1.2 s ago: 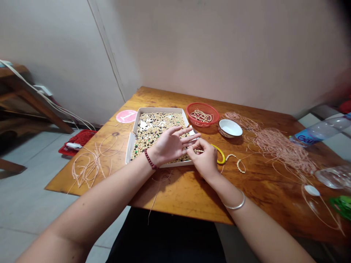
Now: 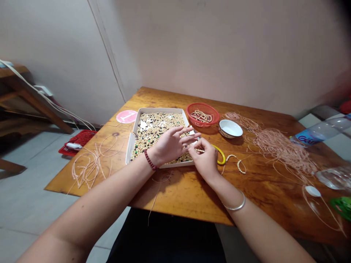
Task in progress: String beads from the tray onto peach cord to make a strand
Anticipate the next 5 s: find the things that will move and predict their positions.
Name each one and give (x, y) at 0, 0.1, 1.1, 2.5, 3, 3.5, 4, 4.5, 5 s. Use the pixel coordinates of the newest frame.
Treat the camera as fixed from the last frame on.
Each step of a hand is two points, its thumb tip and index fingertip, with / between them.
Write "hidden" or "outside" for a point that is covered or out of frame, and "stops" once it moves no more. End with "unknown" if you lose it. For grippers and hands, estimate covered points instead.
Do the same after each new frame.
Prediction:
peach cord with threaded beads: (196, 150) (196, 150) (195, 151) (195, 149) (192, 148) (190, 148) (188, 149) (194, 144) (200, 145)
left hand: (185, 128)/(195, 128) (185, 128)/(195, 129) (186, 129)/(197, 130) (184, 131)/(194, 129) (184, 131)/(193, 129) (185, 130)/(193, 129) (185, 132)/(193, 129) (182, 126)/(193, 127) (174, 142)/(174, 141)
right hand: (192, 146)/(195, 151) (191, 146)/(194, 151) (193, 148)/(195, 153) (190, 147)/(193, 150) (189, 146)/(186, 146) (187, 147)/(184, 144) (186, 148)/(183, 146) (192, 143)/(190, 143) (200, 138)/(196, 140)

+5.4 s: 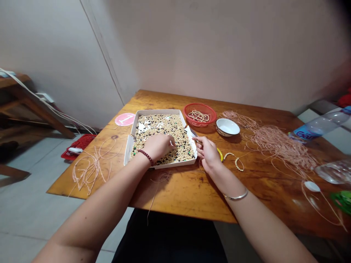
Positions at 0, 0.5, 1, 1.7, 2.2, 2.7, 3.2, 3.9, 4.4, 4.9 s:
peach cord with threaded beads: (197, 145) (196, 144) (196, 144) (188, 140) (188, 140) (189, 141) (195, 140) (191, 139) (188, 143) (187, 141)
left hand: (176, 146)/(174, 147) (174, 152)/(173, 152) (174, 153)/(174, 154) (185, 140)/(186, 139) (186, 141)/(185, 141) (189, 143)/(188, 141) (182, 152)/(178, 148) (185, 141)/(183, 140) (186, 143)/(183, 143) (187, 144)/(184, 144)
right hand: (198, 138)/(193, 138) (194, 138)/(192, 140) (196, 136)/(193, 140) (189, 138)/(192, 143) (188, 139)/(192, 144) (189, 140)/(186, 143) (194, 137)/(194, 140) (191, 136)/(192, 139) (188, 142)/(191, 145) (187, 143)/(185, 141)

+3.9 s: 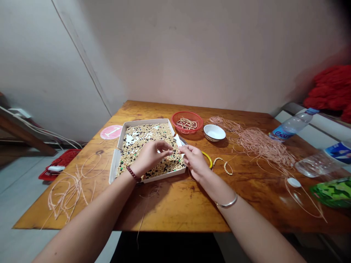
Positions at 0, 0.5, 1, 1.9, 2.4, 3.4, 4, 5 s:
right hand: (179, 147)/(180, 150) (177, 153)/(180, 155) (177, 153)/(174, 152) (180, 153)/(180, 156) (180, 152)/(182, 156) (176, 150)/(176, 152) stops

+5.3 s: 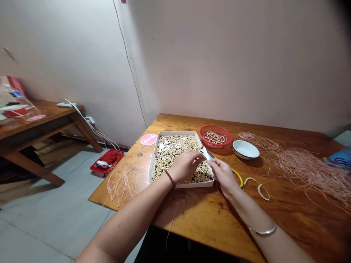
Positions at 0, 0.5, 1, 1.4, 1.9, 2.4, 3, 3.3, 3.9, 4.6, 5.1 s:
left hand: (203, 159)/(206, 160) (203, 160)/(206, 159) (203, 161)/(204, 162) (203, 162)/(204, 163) (204, 160)/(204, 159) (204, 160)/(204, 159) (205, 161)/(203, 161) (202, 162)/(203, 162) (206, 164)/(204, 164) (206, 165)/(200, 164) (206, 164)/(201, 164)

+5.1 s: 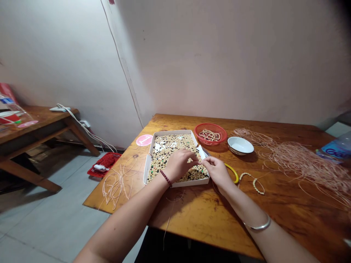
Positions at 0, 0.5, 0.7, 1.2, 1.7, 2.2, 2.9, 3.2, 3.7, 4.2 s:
left hand: (201, 163)/(196, 162) (202, 162)/(197, 161) (201, 161)/(199, 160) stops

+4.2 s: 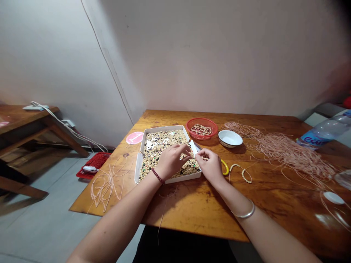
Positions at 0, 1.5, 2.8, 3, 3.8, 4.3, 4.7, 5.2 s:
peach cord with threaded beads: (195, 156) (193, 155) (192, 153) (191, 150) (194, 149) (186, 145) (186, 152) (191, 148)
left hand: (192, 157)/(189, 153) (188, 157)/(190, 156) (187, 154)/(187, 154) (188, 152)/(188, 151) (189, 150)/(188, 150) (183, 146)/(181, 147) (113, 162)/(114, 161) (76, 186)/(79, 186)
right hand: (197, 155)/(196, 158) (193, 154)/(194, 159) (190, 153)/(190, 154) (190, 150)/(190, 151) (193, 148)/(193, 151) (185, 144)/(186, 147) (185, 152)/(186, 154) (190, 148)/(191, 151)

